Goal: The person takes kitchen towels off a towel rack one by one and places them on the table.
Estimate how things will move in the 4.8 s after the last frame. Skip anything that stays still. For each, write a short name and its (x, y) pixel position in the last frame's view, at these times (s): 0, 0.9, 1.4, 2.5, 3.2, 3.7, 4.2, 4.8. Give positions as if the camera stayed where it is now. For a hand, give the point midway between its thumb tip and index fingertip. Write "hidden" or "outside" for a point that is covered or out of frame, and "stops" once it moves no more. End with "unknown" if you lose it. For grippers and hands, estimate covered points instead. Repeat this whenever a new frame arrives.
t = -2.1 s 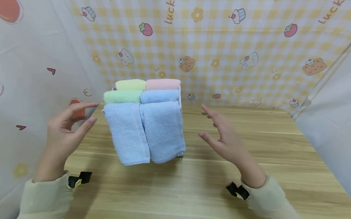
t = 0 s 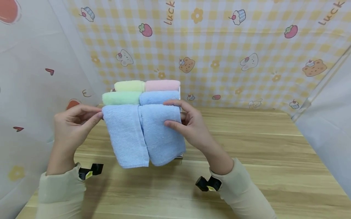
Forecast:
light blue towel: (162, 134) (168, 122) (176, 103) (213, 80) (226, 87) (214, 102) (203, 116) (198, 119)
right hand: (162, 114) (174, 100) (189, 87) (232, 77) (237, 83) (220, 93) (205, 105) (198, 107)

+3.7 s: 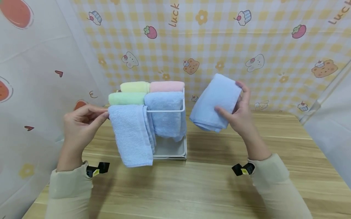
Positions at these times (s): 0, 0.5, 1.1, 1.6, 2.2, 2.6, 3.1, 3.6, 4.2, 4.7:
light blue towel: hidden (207, 120) (200, 121) (199, 122) (198, 123) (199, 124) stops
right hand: (224, 94) (209, 106) (203, 108) (203, 111) (204, 115) (204, 117) (211, 113) (215, 113) (205, 119) (181, 131)

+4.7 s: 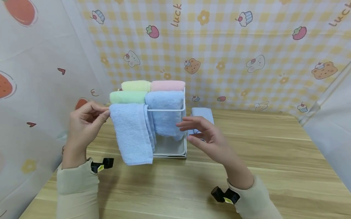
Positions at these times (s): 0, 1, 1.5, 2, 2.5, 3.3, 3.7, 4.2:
light blue towel: (133, 133) (133, 133) (131, 133) (133, 133) (137, 133) (151, 126) (160, 124) (166, 119)
right hand: (182, 129) (142, 119) (128, 115) (129, 115) (134, 116) (154, 114) (169, 113) (177, 108)

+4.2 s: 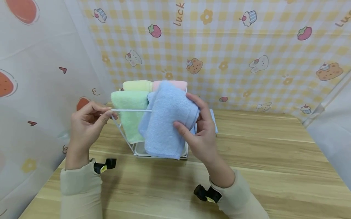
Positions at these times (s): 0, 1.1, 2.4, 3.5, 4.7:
light blue towel: (167, 120) (180, 104) (211, 94) (239, 106) (235, 126)
right hand: (179, 109) (196, 95) (235, 92) (255, 95) (236, 111)

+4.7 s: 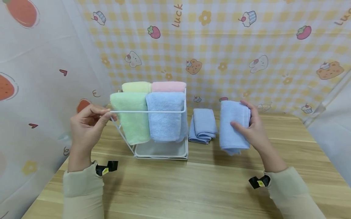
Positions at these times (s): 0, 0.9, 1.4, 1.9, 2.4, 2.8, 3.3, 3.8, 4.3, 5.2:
light blue towel: (234, 127) (225, 126) (225, 127) (223, 127) (225, 129) (226, 130) (219, 134) stops
right hand: (236, 111) (226, 111) (224, 112) (222, 114) (226, 116) (230, 116) (225, 109) (205, 101) (180, 90) (166, 99)

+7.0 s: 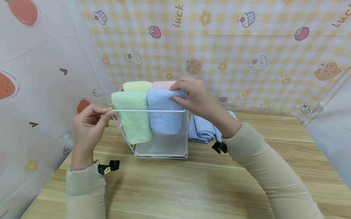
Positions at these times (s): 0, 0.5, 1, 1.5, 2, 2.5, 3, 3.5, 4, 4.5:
light blue towel: (167, 111) (167, 109) (168, 104) (170, 96) (172, 92) (174, 84) (183, 73) (198, 68) (216, 68) (234, 77)
right hand: (169, 95) (170, 92) (173, 87) (183, 77) (187, 75) (193, 68) (206, 60) (225, 60) (244, 60) (258, 66)

